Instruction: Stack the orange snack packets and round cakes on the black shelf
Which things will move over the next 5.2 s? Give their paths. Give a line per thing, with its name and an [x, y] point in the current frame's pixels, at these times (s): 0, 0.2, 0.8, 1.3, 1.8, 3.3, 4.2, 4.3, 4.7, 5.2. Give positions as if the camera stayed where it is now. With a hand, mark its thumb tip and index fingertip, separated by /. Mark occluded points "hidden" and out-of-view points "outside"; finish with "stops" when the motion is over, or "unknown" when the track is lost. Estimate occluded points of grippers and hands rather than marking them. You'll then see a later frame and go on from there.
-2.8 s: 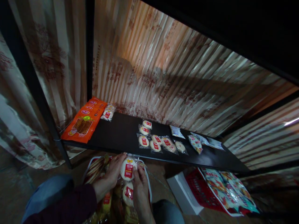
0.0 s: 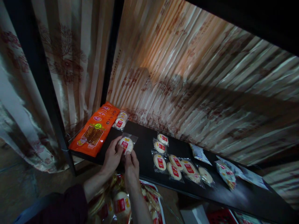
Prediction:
round white cake in clear wrapper with red label: [125, 146] [124, 143] [121, 132] [121, 128] [121, 126] [119, 125] stops
left hand: [122, 146]/[122, 138] [120, 142]/[119, 135] [116, 137]/[117, 129] [117, 135]/[120, 129] [117, 134]/[120, 129] [118, 135]/[121, 129] [119, 151]/[125, 146] [119, 155]/[125, 149] [119, 177]/[126, 166] [121, 213]/[126, 200]
right hand: [128, 151]/[126, 145] [127, 147]/[127, 143] [124, 136]/[126, 132] [124, 132]/[125, 129] [124, 131]/[125, 127] [123, 130]/[125, 126] [125, 147]/[121, 143] [126, 150]/[121, 146] [127, 167]/[122, 162] [136, 208]/[130, 199]

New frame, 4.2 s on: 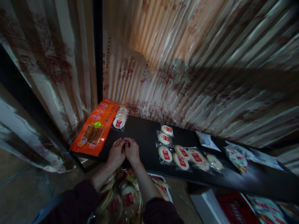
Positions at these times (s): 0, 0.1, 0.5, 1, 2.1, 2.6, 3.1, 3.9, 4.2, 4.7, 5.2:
round white cake in clear wrapper with red label: [129, 197] [129, 197] [129, 197] hidden [139, 202] [145, 202] [146, 203] [146, 201] [147, 198] [152, 187] [147, 184]
left hand: [122, 148]/[128, 142] [122, 152]/[129, 146] [124, 175]/[131, 162] [130, 209]/[134, 195] [138, 205]/[141, 195] [141, 199]/[141, 197] [145, 201]/[151, 199] [142, 195]/[152, 196] [145, 192]/[153, 193] [150, 187]/[153, 190] [142, 195]/[143, 184]
right hand: [128, 143]/[123, 140] [129, 147]/[124, 143] [131, 163]/[126, 159] [144, 203]/[138, 195] [155, 208]/[151, 199] [170, 218]/[154, 202] outside/[157, 210] outside/[153, 210] outside/[153, 204] [157, 214]/[155, 193] [161, 197]/[155, 183]

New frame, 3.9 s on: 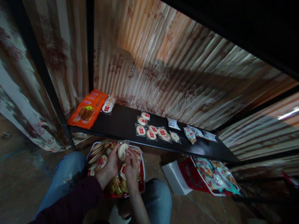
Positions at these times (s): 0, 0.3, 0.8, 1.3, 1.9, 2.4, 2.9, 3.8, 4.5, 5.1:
round white cake in clear wrapper with red label: [123, 151] [123, 149] [127, 142] [124, 142] [120, 139] [116, 135] [111, 127] [109, 117] [108, 111] [107, 108]
left hand: [120, 144]/[126, 145] [122, 143]/[127, 144] [124, 137]/[126, 140] [119, 141]/[121, 138] [114, 138]/[116, 135] [109, 134]/[111, 131] [105, 127]/[107, 125] [104, 118]/[106, 115] [106, 115]/[107, 110] [107, 114]/[108, 111]
right hand: [128, 154]/[125, 150] [126, 153]/[126, 148] [126, 146]/[127, 141] [131, 144]/[129, 141] [128, 140]/[126, 137] [121, 136]/[121, 133] [116, 129]/[116, 127] [113, 119]/[113, 117] [111, 114]/[112, 111] [111, 113]/[112, 110]

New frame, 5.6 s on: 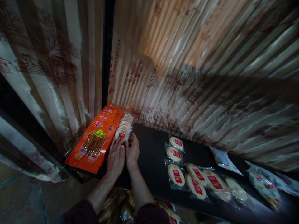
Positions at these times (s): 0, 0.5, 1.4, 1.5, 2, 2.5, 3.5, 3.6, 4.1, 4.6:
left hand: [122, 146]/[124, 140] [123, 146]/[125, 141] [125, 182]/[132, 177] [127, 197]/[135, 194] outside outside outside outside outside outside
right hand: [128, 142]/[132, 134] [128, 142]/[131, 135] [142, 194]/[136, 187] [144, 202]/[137, 195] outside outside outside outside outside outside

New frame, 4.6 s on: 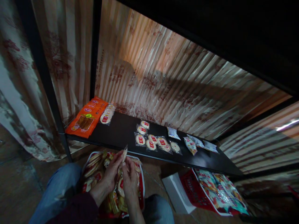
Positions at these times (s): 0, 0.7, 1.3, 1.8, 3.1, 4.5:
round white cake in clear wrapper with red label: [124, 155] [117, 149] [108, 140] [106, 131] [106, 122] [105, 121]
left hand: [124, 157]/[124, 153] [112, 152]/[115, 145] [103, 143]/[104, 135] [102, 134]/[103, 127] [104, 126]/[105, 122] [104, 127]/[106, 124]
right hand: [124, 164]/[124, 157] [121, 153]/[120, 148] [112, 142]/[112, 139] [109, 132]/[109, 130] [110, 124]/[110, 122] [111, 130]/[111, 126]

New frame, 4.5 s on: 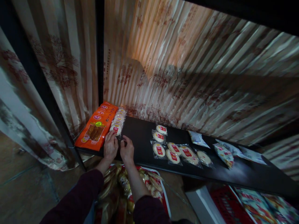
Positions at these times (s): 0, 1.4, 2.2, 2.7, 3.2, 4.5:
left hand: [115, 138]/[118, 134] [111, 193]/[116, 174] unknown

